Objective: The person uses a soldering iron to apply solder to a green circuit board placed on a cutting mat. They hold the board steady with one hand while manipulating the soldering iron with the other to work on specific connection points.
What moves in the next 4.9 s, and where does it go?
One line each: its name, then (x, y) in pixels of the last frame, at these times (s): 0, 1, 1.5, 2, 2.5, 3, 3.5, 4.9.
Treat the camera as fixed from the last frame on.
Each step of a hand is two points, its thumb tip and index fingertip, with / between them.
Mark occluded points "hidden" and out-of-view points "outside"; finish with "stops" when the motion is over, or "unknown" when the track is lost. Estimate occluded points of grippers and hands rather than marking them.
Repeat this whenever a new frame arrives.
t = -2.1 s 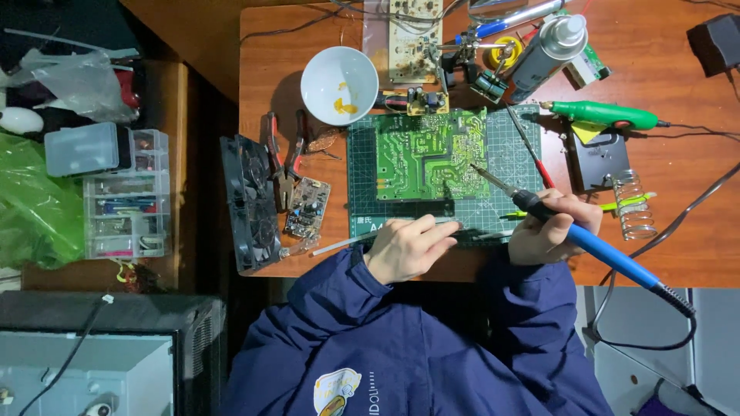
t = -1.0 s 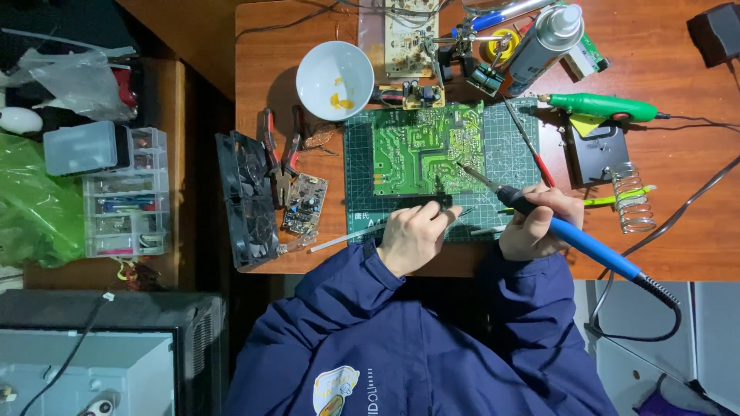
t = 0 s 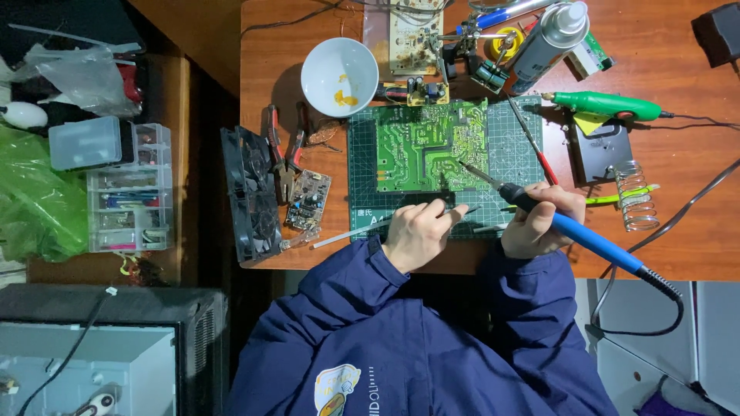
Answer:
blue soldering iron: (562, 223) (560, 222) (563, 218) (568, 195) (560, 185) (552, 190) (552, 196) (557, 194)
thin solder wire: (471, 210) (468, 209) (466, 209) (444, 186) (420, 163) (422, 166) (413, 158) (421, 158)
left hand: (452, 218)/(459, 214) (448, 214)/(460, 210) (447, 221)/(458, 217) (403, 178)/(406, 164) (403, 174)/(407, 161) (405, 177)/(408, 163) (400, 171)/(401, 159) (407, 171)/(410, 158)
right hand: (553, 203)/(532, 193) (548, 200)/(528, 192) (551, 198)/(531, 191) (556, 180)/(542, 170) (545, 170)/(542, 164) (536, 172)/(532, 168) (538, 173)/(535, 175) (541, 172)/(539, 176)

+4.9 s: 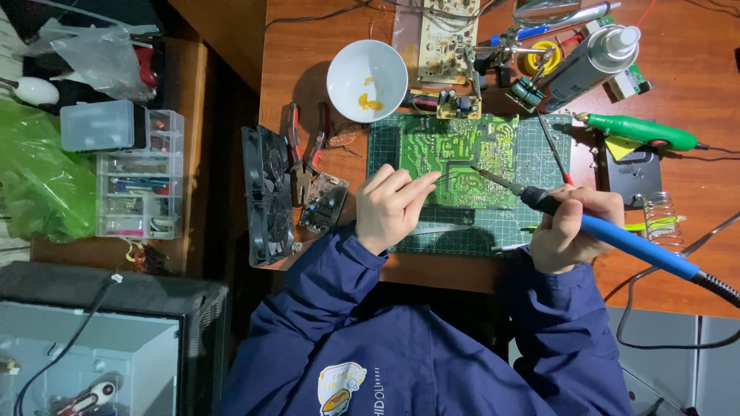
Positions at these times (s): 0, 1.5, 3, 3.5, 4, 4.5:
blue soldering iron: (587, 224) (567, 225) (572, 226) (572, 226) (570, 227) (555, 222)
right hand: (573, 200)/(569, 203) (545, 200)/(542, 201) (552, 200)/(548, 199) (551, 200)/(549, 199) (549, 199)/(546, 202) (531, 198)/(532, 204)

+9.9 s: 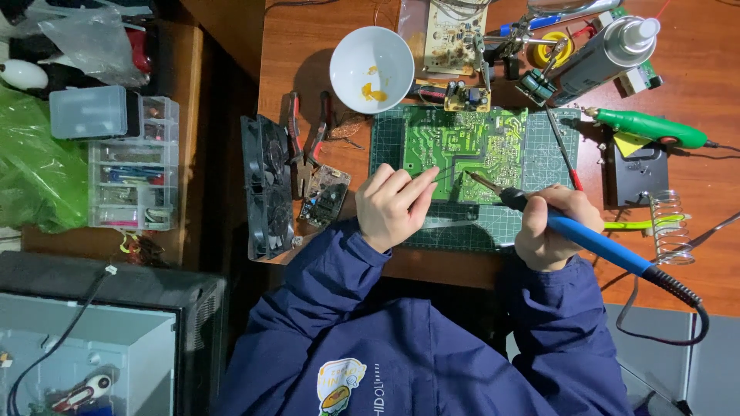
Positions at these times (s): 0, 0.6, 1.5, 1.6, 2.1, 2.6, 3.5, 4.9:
right hand: (536, 192)/(534, 201) (531, 195)/(530, 202) (533, 197)/(532, 204) (532, 198)/(530, 203) (526, 201)/(523, 206) (529, 198)/(528, 203) (526, 206)/(520, 207) (529, 205)/(526, 207)

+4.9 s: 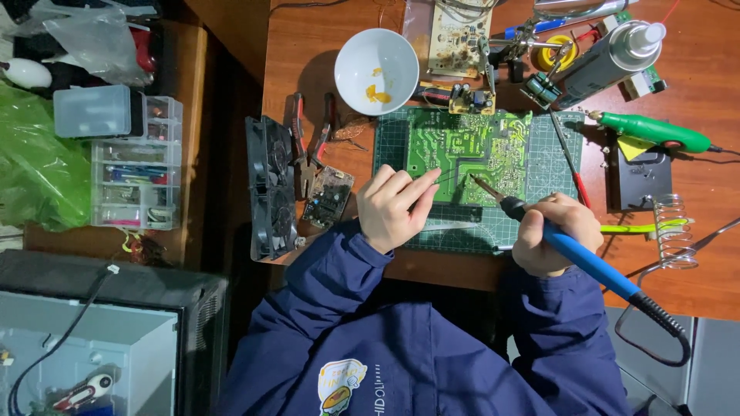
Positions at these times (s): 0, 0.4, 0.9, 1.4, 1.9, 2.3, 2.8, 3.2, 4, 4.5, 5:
blue soldering iron: (554, 236) (550, 233) (546, 236) (542, 240) (546, 209) (541, 207) (534, 210) (538, 210) (533, 214) (546, 222) (545, 223)
right hand: (533, 208)/(530, 210) (532, 204)/(530, 207) (522, 208)/(518, 214) (521, 212)/(515, 217) (524, 177)/(522, 190) (523, 174)/(518, 190) (518, 177)/(517, 195) (521, 177)/(519, 192) (517, 184)/(515, 200) (525, 190)/(523, 202) (526, 191)/(523, 203)

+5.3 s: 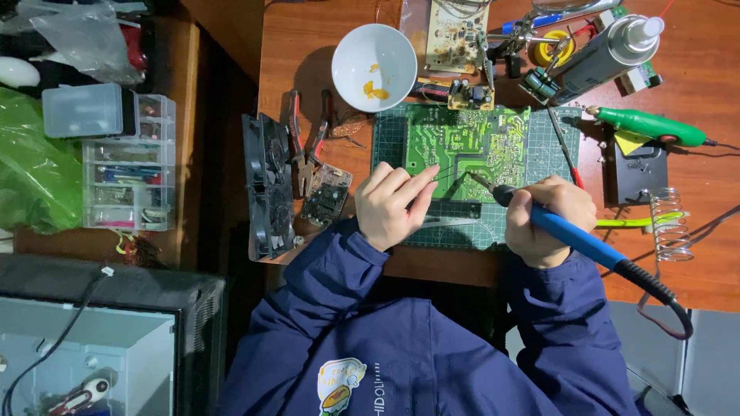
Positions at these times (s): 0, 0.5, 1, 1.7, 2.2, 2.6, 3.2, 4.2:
blue soldering iron: (541, 220) (545, 224) (546, 221) (547, 219) (545, 218) (561, 217) (587, 238) (594, 250)
thin solder wire: (444, 169) (443, 169) (444, 168) (444, 169) (444, 168) (443, 168) (451, 192) (491, 205)
left hand: (431, 183)/(439, 169) (432, 183)/(438, 170) (431, 183)/(438, 169) (431, 184)/(438, 170) (430, 182)/(438, 168) (433, 182)/(436, 166) (448, 208)/(447, 193) (466, 210)/(479, 205)
right hand: (522, 187)/(517, 201) (527, 194)/(523, 205) (527, 188)/(523, 197) (528, 188)/(524, 199) (526, 187)/(521, 195) (545, 187)/(546, 197) (588, 218)/(580, 215) (591, 226)/(579, 221)

